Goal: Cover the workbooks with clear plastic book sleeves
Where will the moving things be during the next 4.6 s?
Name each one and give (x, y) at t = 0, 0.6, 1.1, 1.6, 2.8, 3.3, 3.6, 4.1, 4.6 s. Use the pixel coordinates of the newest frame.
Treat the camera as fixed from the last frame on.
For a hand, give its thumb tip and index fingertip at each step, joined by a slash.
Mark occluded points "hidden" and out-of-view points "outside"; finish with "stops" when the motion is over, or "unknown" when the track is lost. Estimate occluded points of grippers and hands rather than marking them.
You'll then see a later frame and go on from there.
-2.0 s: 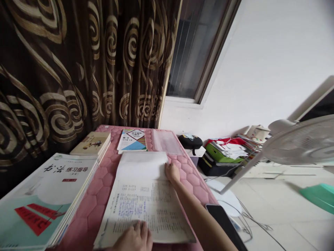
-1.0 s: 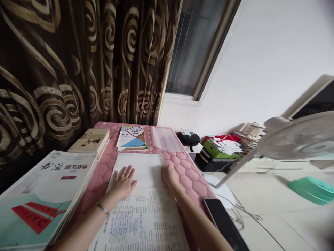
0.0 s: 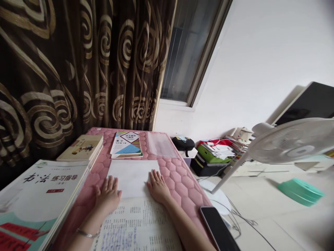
left hand: (117, 191)/(115, 180) (132, 171)/(129, 162) (127, 171)/(128, 162) (120, 169)/(116, 162) (124, 170)/(126, 161) (123, 168)/(120, 161) (126, 165)/(122, 158) (131, 170)/(130, 161) (130, 169)/(129, 161)

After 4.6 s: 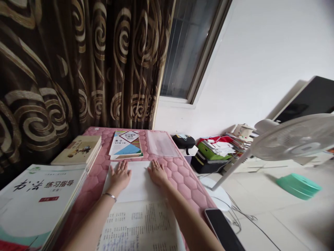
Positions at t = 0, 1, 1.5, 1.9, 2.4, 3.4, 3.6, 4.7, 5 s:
left hand: (130, 171)/(129, 162) (110, 195)/(110, 186) (110, 195)/(110, 186) (109, 195)/(110, 186) (110, 195)/(109, 186) (109, 193)/(109, 184) (125, 192)/(125, 183) (164, 191)/(160, 179) (164, 191)/(160, 179)
right hand: (147, 167)/(151, 161) (108, 171)/(117, 169) (109, 174)/(115, 173) (109, 165)/(116, 164) (107, 181)/(114, 177) (151, 182)/(149, 180) (160, 178)/(156, 179) (160, 171)/(164, 171) (160, 169)/(164, 169)

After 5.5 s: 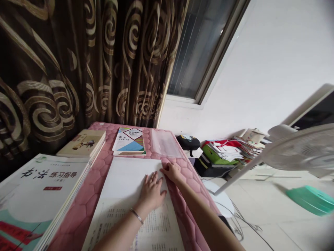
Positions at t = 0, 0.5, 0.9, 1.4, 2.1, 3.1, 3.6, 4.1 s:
tan and white Chinese workbook with clear sleeve: (134, 199) (135, 199) (136, 200) (135, 199) (136, 202) (137, 203) (143, 204) (149, 205)
left hand: (166, 191)/(162, 178) (159, 187)/(156, 172) (130, 167)/(128, 159) (126, 167)/(127, 158) (125, 166)/(124, 158) (135, 203)/(136, 188) unknown
right hand: (162, 169)/(165, 169) (159, 170)/(159, 163) (157, 174)/(154, 171) (129, 165)/(133, 159) (151, 166)/(155, 159) (148, 166)/(148, 160) (137, 165)/(138, 155) (175, 177)/(177, 177)

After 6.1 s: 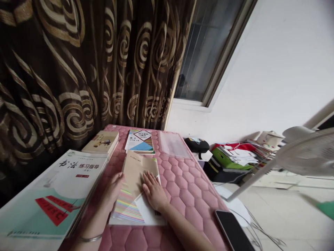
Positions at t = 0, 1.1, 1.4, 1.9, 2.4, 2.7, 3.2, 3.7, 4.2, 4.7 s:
tan and white Chinese workbook with clear sleeve: (139, 188) (139, 189) (144, 189) (146, 191) (145, 192) (144, 193) (145, 192) (146, 192) (145, 190) (143, 189)
left hand: (123, 174)/(127, 173) (121, 180)/(118, 182) (126, 179)/(124, 179) (146, 184)/(152, 175) (141, 175)/(138, 165) (150, 169)/(150, 162) (142, 167)/(143, 160) (149, 172)/(148, 163) (136, 207)/(138, 190) (136, 208)/(137, 191)
right hand: (143, 184)/(143, 174) (160, 171)/(160, 172) (164, 171)/(162, 168) (157, 178)/(155, 170) (154, 179)/(156, 171) unknown

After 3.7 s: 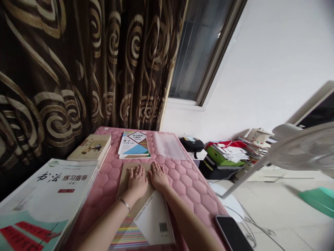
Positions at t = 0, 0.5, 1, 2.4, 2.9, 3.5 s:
left hand: (144, 178)/(143, 168) (130, 221)/(132, 201) (129, 223)/(131, 202) (133, 176)/(134, 167) (131, 218)/(129, 199) (127, 222)/(126, 202)
right hand: (149, 171)/(152, 164) (149, 171)/(152, 164) (148, 217)/(149, 197) (148, 173)/(148, 164) (148, 172)/(148, 164) (121, 181)/(117, 172)

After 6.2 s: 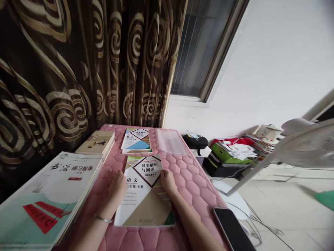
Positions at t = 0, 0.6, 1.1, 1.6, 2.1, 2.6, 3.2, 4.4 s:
left hand: (121, 178)/(122, 176) (124, 172)/(126, 171) (137, 177)/(138, 170) (138, 180)/(138, 170) (136, 207)/(146, 200) (132, 214)/(137, 203) (118, 216)/(131, 207) (141, 164)/(139, 157)
right hand: (163, 171)/(158, 174) (163, 168)/(160, 163) (163, 169)/(158, 166) (156, 184)/(154, 175) (155, 198)/(151, 185) (139, 220)/(140, 214) (166, 217)/(161, 210) (151, 164)/(153, 157)

